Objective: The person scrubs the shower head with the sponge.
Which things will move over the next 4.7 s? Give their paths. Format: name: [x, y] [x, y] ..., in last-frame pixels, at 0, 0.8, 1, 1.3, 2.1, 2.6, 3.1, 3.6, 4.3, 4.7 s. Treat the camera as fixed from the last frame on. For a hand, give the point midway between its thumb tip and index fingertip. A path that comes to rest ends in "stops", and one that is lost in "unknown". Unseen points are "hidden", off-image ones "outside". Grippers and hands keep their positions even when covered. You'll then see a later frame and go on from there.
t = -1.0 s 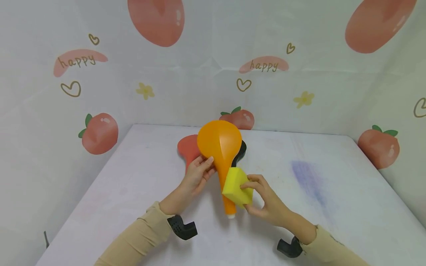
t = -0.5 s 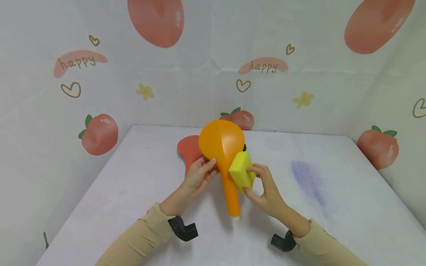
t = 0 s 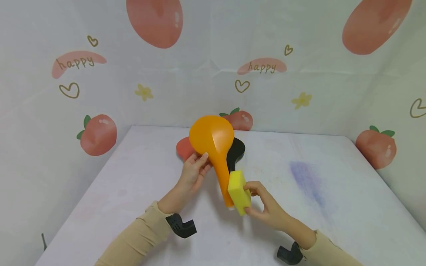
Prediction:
orange shower head: [216, 150] [206, 149] [204, 148] [202, 147] [205, 146] [208, 146] [206, 141] [208, 143] [223, 151] [238, 153]
yellow sponge: [238, 192] [235, 198] [240, 191] [248, 182] [252, 178] [252, 177] [247, 189] [250, 183] [281, 162] [284, 162]
left hand: [205, 151] [196, 148] [192, 147] [191, 147] [196, 149] [197, 146] [195, 143] [199, 146] [215, 150] [230, 151]
right hand: [243, 200] [237, 209] [243, 202] [249, 190] [252, 183] [254, 181] [252, 188] [256, 181] [284, 164] [288, 165]

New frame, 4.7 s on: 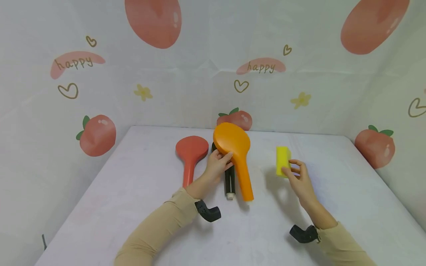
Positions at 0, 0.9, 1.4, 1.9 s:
orange shower head: [237, 153] [265, 161] stops
yellow sponge: [283, 162] [289, 163] [288, 164] [293, 161]
left hand: [229, 151] [258, 156] [259, 159] [257, 163]
right hand: [287, 165] [292, 166] [291, 167] [296, 164]

